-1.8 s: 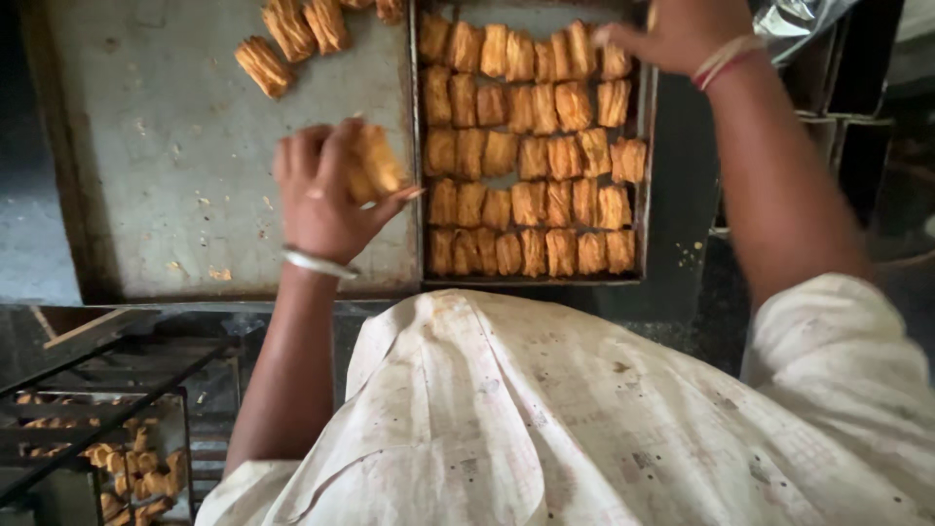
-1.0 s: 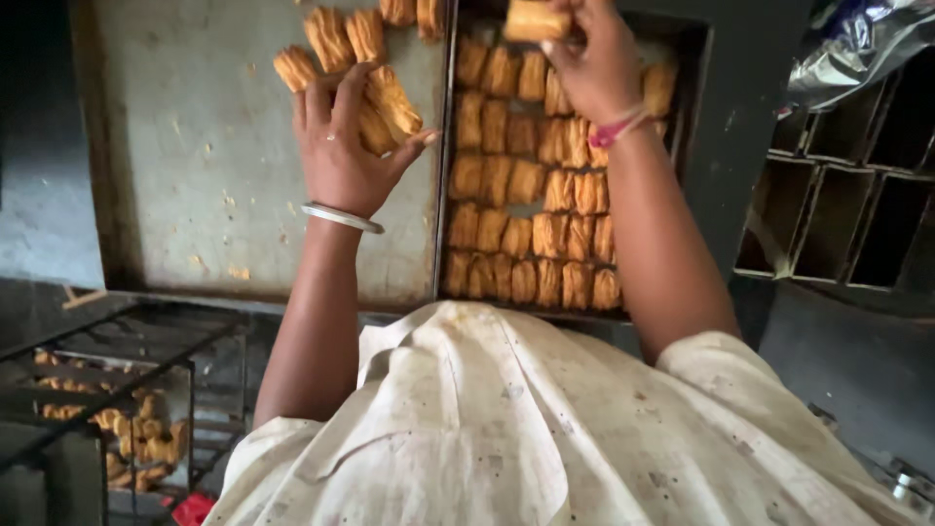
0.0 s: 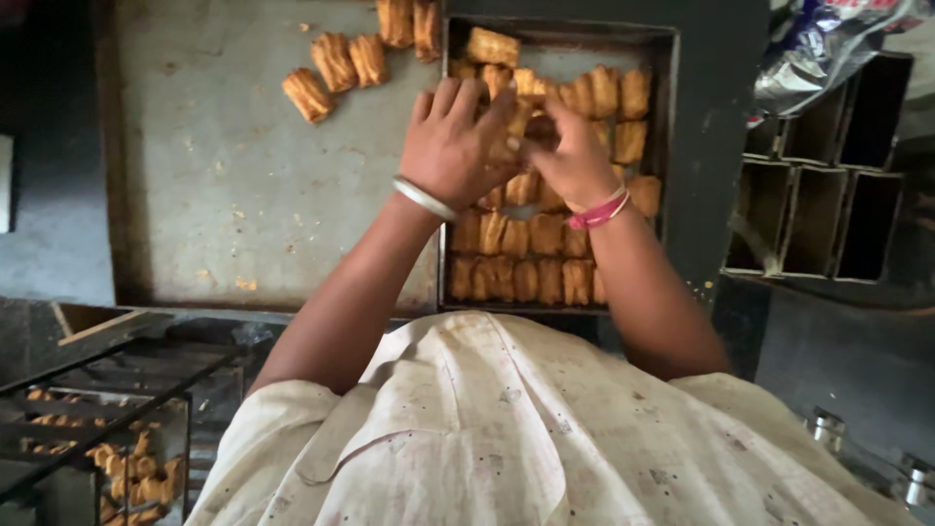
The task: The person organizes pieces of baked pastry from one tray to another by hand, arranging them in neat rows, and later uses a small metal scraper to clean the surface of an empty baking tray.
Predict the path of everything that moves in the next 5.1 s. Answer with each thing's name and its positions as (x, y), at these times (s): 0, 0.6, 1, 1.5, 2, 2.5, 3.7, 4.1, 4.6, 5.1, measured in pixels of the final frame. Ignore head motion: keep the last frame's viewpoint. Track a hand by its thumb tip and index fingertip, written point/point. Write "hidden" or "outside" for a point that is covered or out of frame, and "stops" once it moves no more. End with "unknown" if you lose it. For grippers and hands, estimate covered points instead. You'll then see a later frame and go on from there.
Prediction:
golden puff pastry piece: (517, 124) (561, 59) outside stops
golden puff pastry piece: (497, 146) (482, 134) (542, 125) (613, 56) outside stops
golden puff pastry piece: (634, 94) (634, 94) (634, 94) (634, 94) (634, 94) (634, 94) (617, 39) (625, 35) stops
left hand: (517, 167)/(515, 88) (529, 166)/(495, 59) (548, 190)/(557, 73) (547, 182)/(514, 69) (540, 181)/(511, 69) (545, 174)/(532, 75) (538, 176)/(529, 83) (536, 179)/(528, 85) (478, 53)/(467, 2) (459, 109)/(450, 69)
right hand: (508, 149)/(511, 114) (588, 54)/(584, 39) (544, 123)/(545, 83) (637, 32)/(667, 48) (654, 84)/(650, 66) (642, 100)/(648, 64) (617, 56)/(625, 28) (634, 69)/(646, 32) (574, 138)/(582, 117) (517, 150)/(524, 121)

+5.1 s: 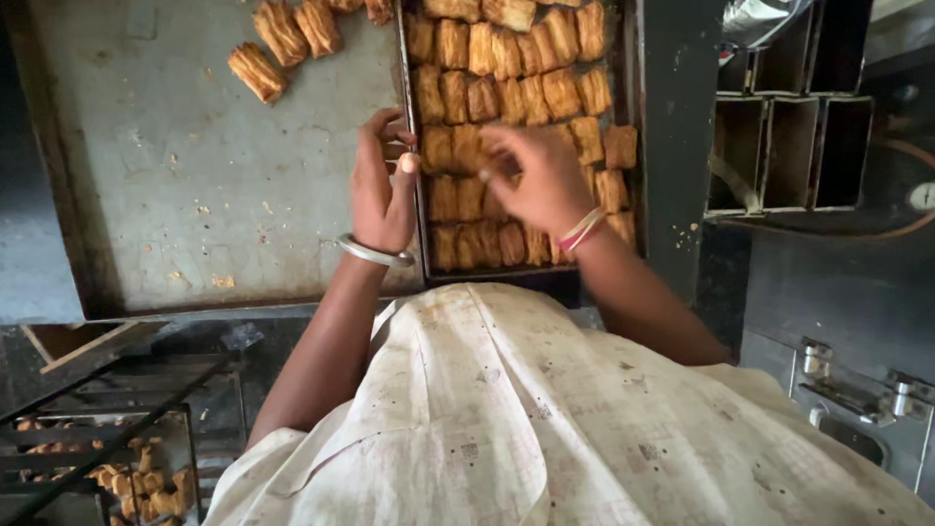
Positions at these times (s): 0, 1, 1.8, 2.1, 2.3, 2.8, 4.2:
golden puff pastry piece: hidden (545, 7) outside stops
golden puff pastry piece: (378, 9) (378, 9) (378, 9) outside (361, 21) (519, 17) (548, 52)
golden puff pastry piece: hidden hidden (152, 95) (133, 110) stops
left hand: (412, 154)/(393, 113) (426, 164)/(398, 122) (233, 176)/(192, 136) (259, 180)/(210, 141) (259, 183)/(209, 158) (255, 174)/(216, 174) (244, 179)/(213, 181)
right hand: (485, 168)/(483, 138) (582, 34)/(571, 7) (271, 41)/(274, 25) outside (241, 55)/(232, 34) (494, 19)/(497, 4) (204, 112)/(179, 70)

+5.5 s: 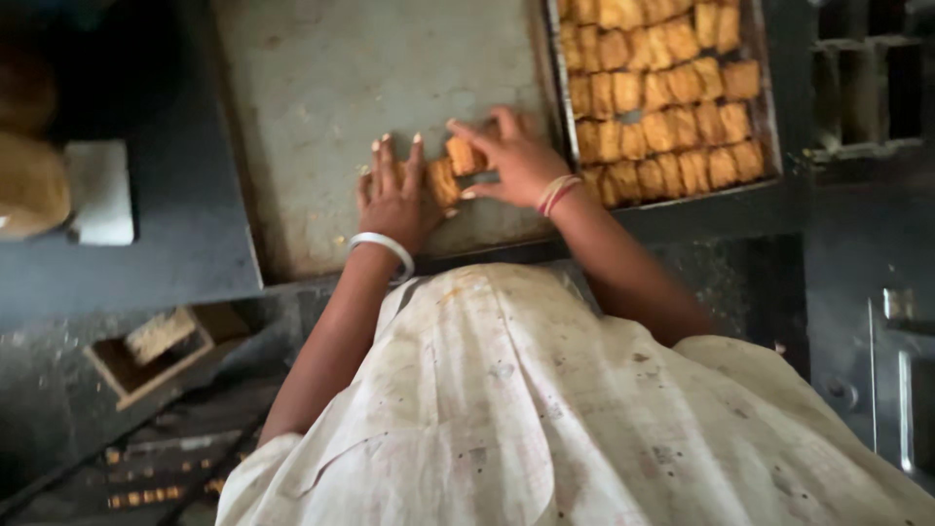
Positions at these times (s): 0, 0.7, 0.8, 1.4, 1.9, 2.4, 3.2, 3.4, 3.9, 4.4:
golden puff pastry piece: (443, 183) (516, 160) (573, 166) (704, 177) (697, 191) (673, 195) stops
bunch of three puff pastries: (466, 155) (553, 150) (613, 157) (747, 176) (738, 187) (723, 192) (702, 198) stops
left hand: (457, 217)/(418, 138) (472, 207)/(471, 140) (513, 211)/(516, 144) (642, 219)/(636, 152) (626, 219)/(639, 158) (619, 214)/(626, 170) (559, 226)/(545, 183) (509, 222)/(467, 176) (511, 189)/(458, 141) (167, 139)/(169, 137)
right hand: (474, 192)/(459, 121) (529, 190)/(515, 132) (577, 196)/(566, 135) (682, 217)/(679, 156) (678, 209)/(683, 160) (684, 199)/(683, 163) (704, 191)/(710, 171) (675, 179)/(683, 159) (550, 221)/(531, 196) (489, 223)/(471, 186)

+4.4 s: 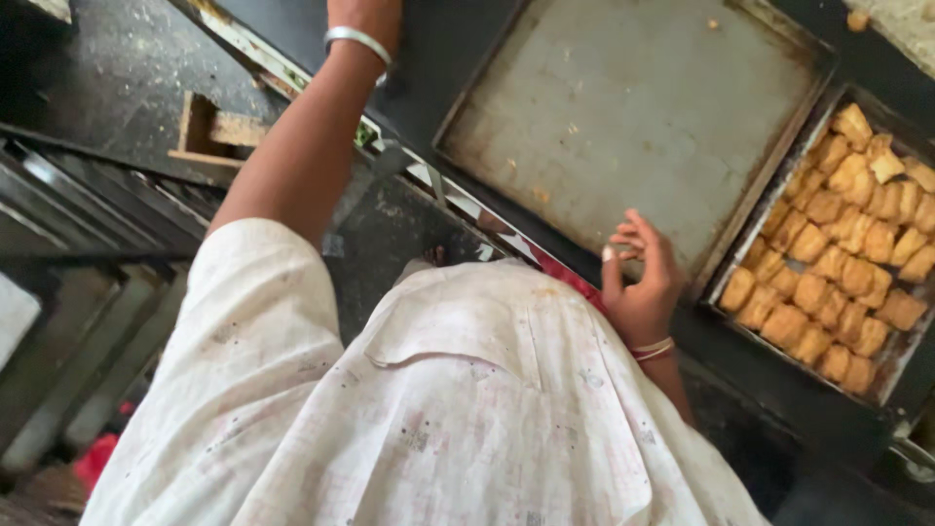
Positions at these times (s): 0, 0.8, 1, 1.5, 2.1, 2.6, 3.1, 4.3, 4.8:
small flat metal scraper: hidden (655, 258) (691, 297) (722, 236) (685, 250) (652, 263) hidden (595, 228) (591, 223)
left hand: (384, 4)/(385, 4) (625, 270)/(642, 213) (611, 221)/(603, 169) (589, 172)/(564, 131) (591, 173)/(567, 124) (584, 174)/(560, 131) (587, 177)/(565, 132) (596, 193)/(568, 120) (597, 198)/(564, 121)
right hand: (614, 252)/(632, 213) (648, 281)/(647, 245) (671, 315)/(662, 290) (702, 267)/(703, 249) (748, 199)/(759, 205) (655, 289)/(644, 282) (749, 137)/(756, 141) (602, 253)/(597, 246) unknown

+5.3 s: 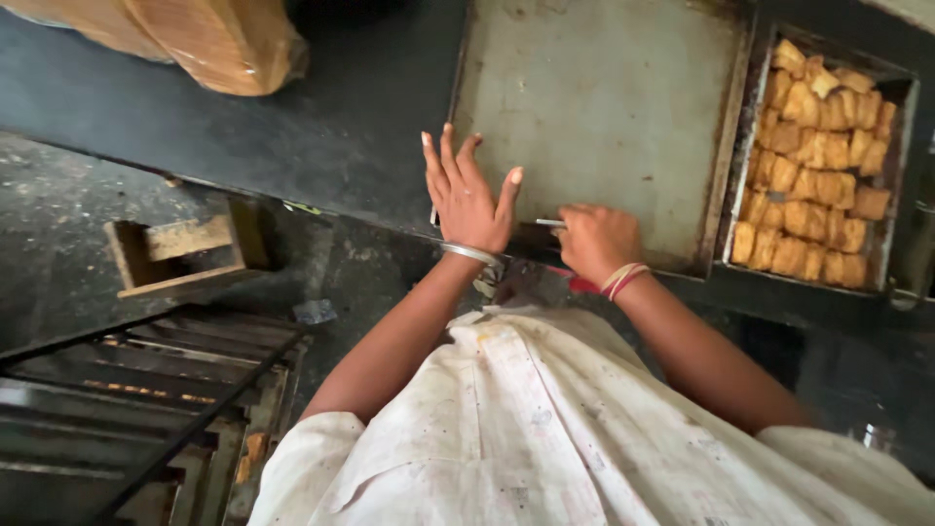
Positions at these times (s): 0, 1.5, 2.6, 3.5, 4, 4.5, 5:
small flat metal scraper: (552, 222) (559, 212) (570, 213) (572, 226) (534, 135) (551, 34) outside
left hand: (518, 164)/(469, 131) (512, 158)/(460, 100) (529, 165)/(532, 155) (512, 159)/(495, 116) (495, 156)/(469, 110) (536, 131)/(504, 101) (542, 128)/(488, 82)
right hand: (556, 230)/(565, 226) (570, 218)/(577, 219) (591, 221)/(590, 220) (598, 231)/(594, 228) (563, 137)/(560, 131) unknown

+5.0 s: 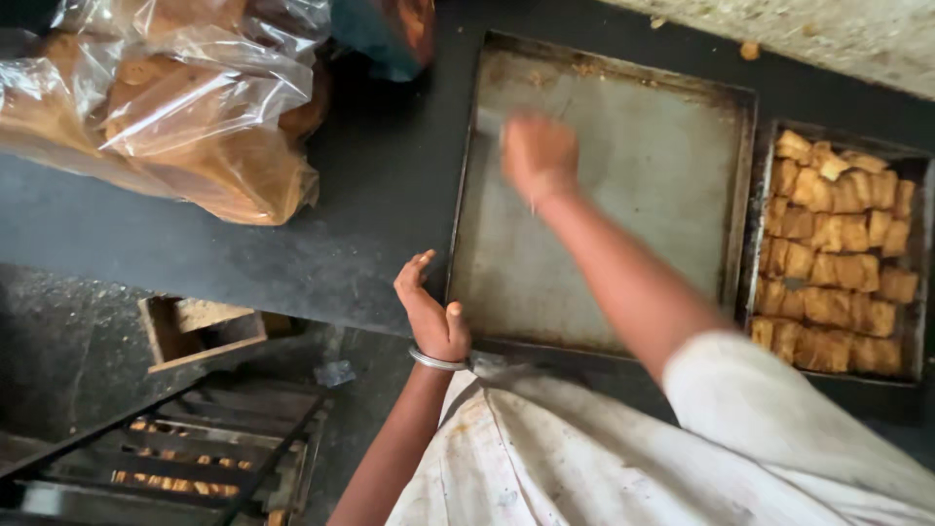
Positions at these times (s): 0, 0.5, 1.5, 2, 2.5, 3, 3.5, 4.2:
small flat metal scraper: (491, 123) (561, 58) (698, 136) (662, 202) (697, 243) (625, 323) (655, 261) (634, 262)
left hand: (451, 305)/(415, 259) (456, 284)/(440, 262) (447, 282)/(428, 260) (422, 285)/(397, 261) (435, 285)/(409, 260) (440, 281)/(407, 259) (451, 286)/(415, 262) (455, 288)/(422, 271)
right hand: (516, 146)/(513, 143) (581, 82)/(583, 77) (653, 175)/(665, 168) (644, 231)/(648, 220) (675, 269)/(679, 263) (619, 341)/(627, 326) (664, 280)/(686, 278) (670, 256)/(683, 254)

